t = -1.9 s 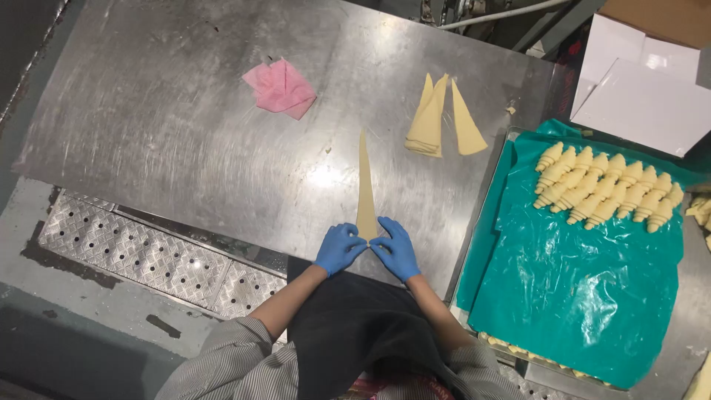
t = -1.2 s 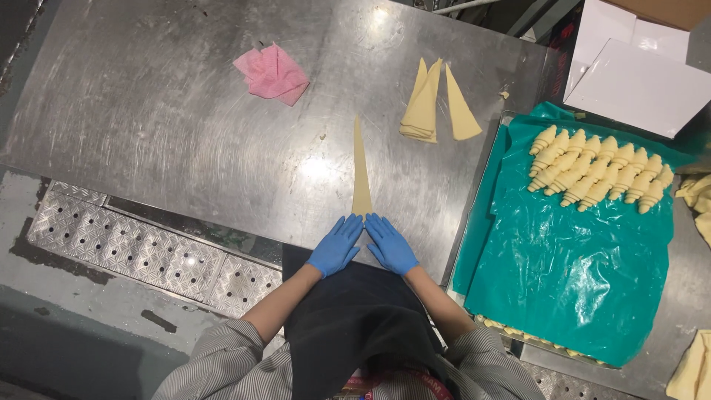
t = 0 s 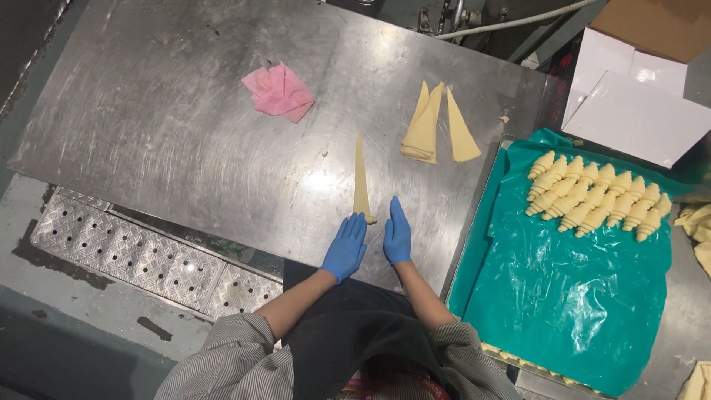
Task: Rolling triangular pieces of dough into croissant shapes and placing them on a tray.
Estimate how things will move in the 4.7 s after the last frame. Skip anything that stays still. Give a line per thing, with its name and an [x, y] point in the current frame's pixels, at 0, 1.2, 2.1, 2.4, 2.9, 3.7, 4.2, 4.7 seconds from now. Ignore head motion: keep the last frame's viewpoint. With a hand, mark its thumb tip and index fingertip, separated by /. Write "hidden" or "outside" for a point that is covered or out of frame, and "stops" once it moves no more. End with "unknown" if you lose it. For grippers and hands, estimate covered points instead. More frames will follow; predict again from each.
triangular dough piece rolled into a croissant: [361, 202] [399, 227] [418, 239] [422, 241] [419, 238] [423, 235] [427, 238] [441, 237]
left hand: [366, 246]/[363, 220] [399, 227]/[404, 215] [431, 250]/[436, 230] [437, 254]/[443, 236] [427, 250]/[432, 232] [435, 253]/[439, 233] [436, 247]/[438, 234] [445, 238]/[455, 233]
right hand: [390, 219]/[394, 200] [421, 242]/[423, 249] [446, 249]/[447, 248] [444, 254]/[445, 248] [444, 257]/[447, 244] [449, 253]/[452, 242] [453, 253]/[452, 242] [460, 252]/[465, 231]

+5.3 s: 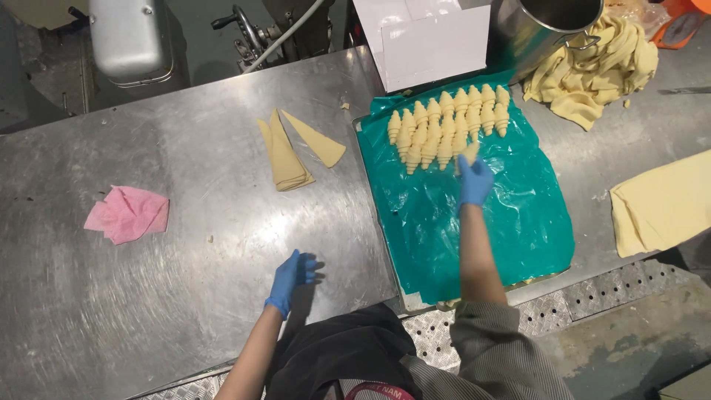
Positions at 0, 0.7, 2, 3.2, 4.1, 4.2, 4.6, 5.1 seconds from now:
triangular dough piece rolled into a croissant: [320, 144] [320, 144] [320, 278] [271, 265] [257, 258] [258, 257] [264, 258] [269, 260]
left hand: [300, 251]/[318, 256] [290, 274]/[297, 289] [321, 274]/[327, 265] [311, 297]/[315, 294] [291, 302]/[283, 290] [293, 297]/[289, 290] [294, 292]/[291, 289] [305, 316]/[300, 291]
right hand: [458, 158]/[462, 159] [344, 164]/[342, 152] [320, 261]/[310, 267] [226, 190]/[226, 194] [296, 280]/[290, 273] [299, 292]/[294, 284] [298, 290]/[297, 284] [315, 302]/[301, 285]

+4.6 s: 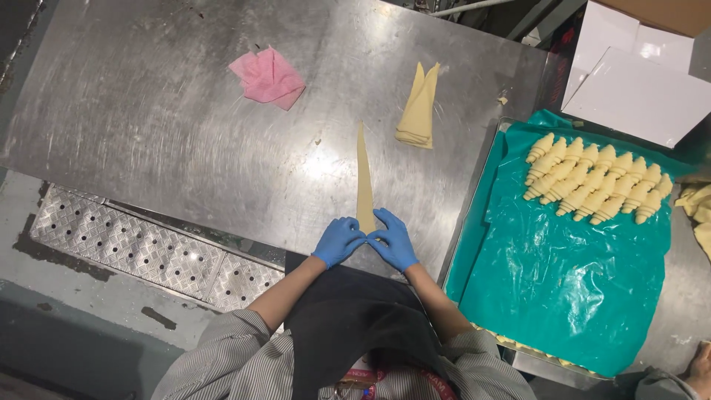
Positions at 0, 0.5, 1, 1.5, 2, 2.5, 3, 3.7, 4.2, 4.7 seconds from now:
triangular dough piece rolled into a croissant: [364, 198] [366, 202] [366, 208] [366, 207] [366, 186] [369, 192] [389, 206] [429, 257] [438, 264] [441, 268]
left hand: [365, 242]/[363, 237] [360, 266]/[369, 243] [368, 270]/[375, 244] [373, 256]/[375, 232] [375, 222]/[375, 199] [369, 219]/[373, 197] [386, 203]/[389, 197] [435, 261]/[440, 241] [441, 269]/[448, 251] [446, 280]/[454, 257]
right hand: [368, 241]/[370, 236] [375, 260]/[371, 239] [372, 260]/[371, 236] [387, 230]/[392, 207] [391, 227]/[394, 206] [391, 226]/[393, 207] [410, 213]/[406, 196] [451, 266]/[448, 272] [454, 272]/[453, 275] [459, 275]/[454, 272]

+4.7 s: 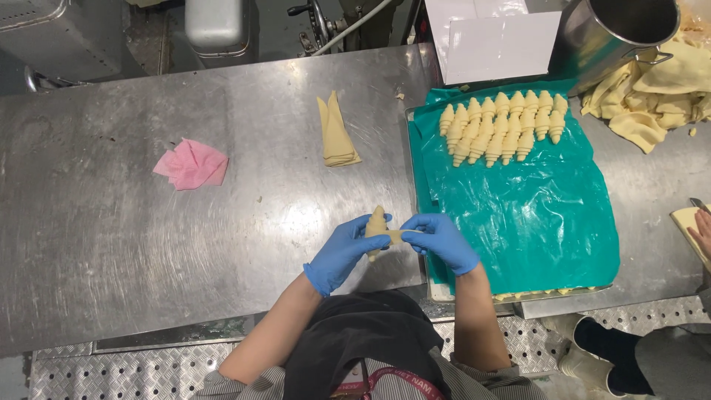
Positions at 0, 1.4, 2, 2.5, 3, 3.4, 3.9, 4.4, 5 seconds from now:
triangular dough piece rolled into a croissant: [378, 231] [389, 213] [511, 156] [541, 128] [538, 137] stops
triangular dough piece rolled into a croissant: [338, 137] [338, 137] [338, 137] [338, 137] [338, 137] [337, 127] [392, 121] [359, 242] [333, 238]
left hand: [385, 238]/[391, 220] [385, 211]/[394, 207] [344, 213]/[361, 226] [322, 234]/[340, 245] [322, 231]/[316, 243] [323, 230]/[316, 241] [318, 220]/[320, 235] [356, 233]/[364, 230] [347, 259]/[349, 258]
right hand: [404, 235]/[401, 236] [408, 220]/[404, 212] [506, 153]/[515, 157] [543, 124]/[553, 127] [324, 149]/[329, 124] [328, 137]/[331, 130] [397, 98]/[396, 100] [383, 219]/[369, 235] [307, 195]/[304, 201]

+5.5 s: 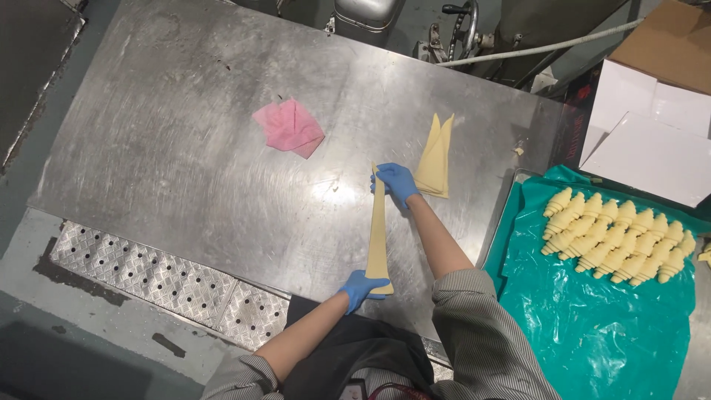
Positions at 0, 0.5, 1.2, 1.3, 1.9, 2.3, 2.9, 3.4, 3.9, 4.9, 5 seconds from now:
triangular dough piece rolled into a croissant: [378, 247] [380, 244] [379, 238] [380, 238] [381, 242] [382, 240] [382, 232] [383, 222] [398, 252] [480, 326] [483, 326]
left hand: [387, 281]/[386, 280] [391, 278]/[391, 285] [376, 286]/[375, 279] [378, 285]/[376, 279] [374, 308]/[382, 284] [380, 287]/[378, 259] [386, 276]/[383, 249] [389, 256]/[392, 234] [399, 257]/[403, 250] [490, 340]/[494, 316] [493, 337]/[496, 318]
right hand: [377, 173]/[374, 171] [381, 172]/[376, 162] [382, 287]/[384, 278] [382, 285]/[384, 278] [388, 307]/[387, 283] [387, 288]/[389, 261] [385, 270]/[388, 242] [409, 254]/[414, 234] [413, 255]/[408, 241] [499, 338]/[499, 340] [505, 337]/[504, 340]

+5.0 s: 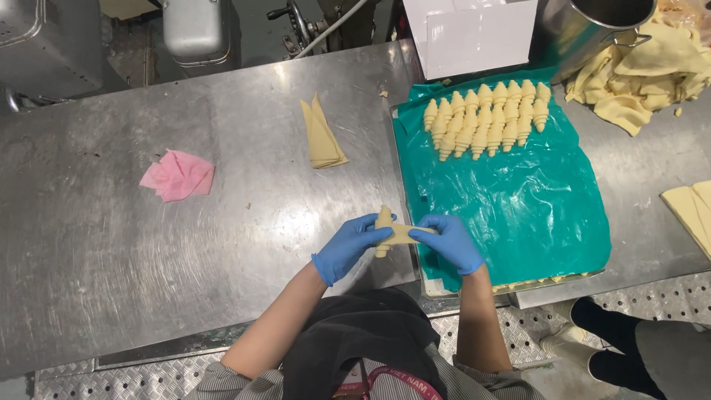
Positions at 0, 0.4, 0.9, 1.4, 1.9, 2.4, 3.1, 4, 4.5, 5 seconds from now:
triangular dough piece rolled into a croissant: [387, 232] [392, 227] [398, 226] [395, 220] [400, 212] [417, 210] [539, 116] [527, 121] stops
left hand: [389, 233]/[395, 221] [393, 229]/[400, 218] [398, 232]/[402, 217] [398, 224]/[401, 216] [395, 219]/[396, 204] [398, 207]/[416, 213] [286, 236]/[288, 239] [298, 238]/[294, 244] stops
right hand: [412, 234]/[416, 238] [412, 234]/[413, 236] [418, 231]/[420, 230] [419, 230]/[415, 223] [417, 220]/[412, 213] [415, 219]/[407, 196] [539, 122]/[549, 123] [308, 162]/[313, 136] [309, 160]/[310, 139] [314, 150]/[315, 148]

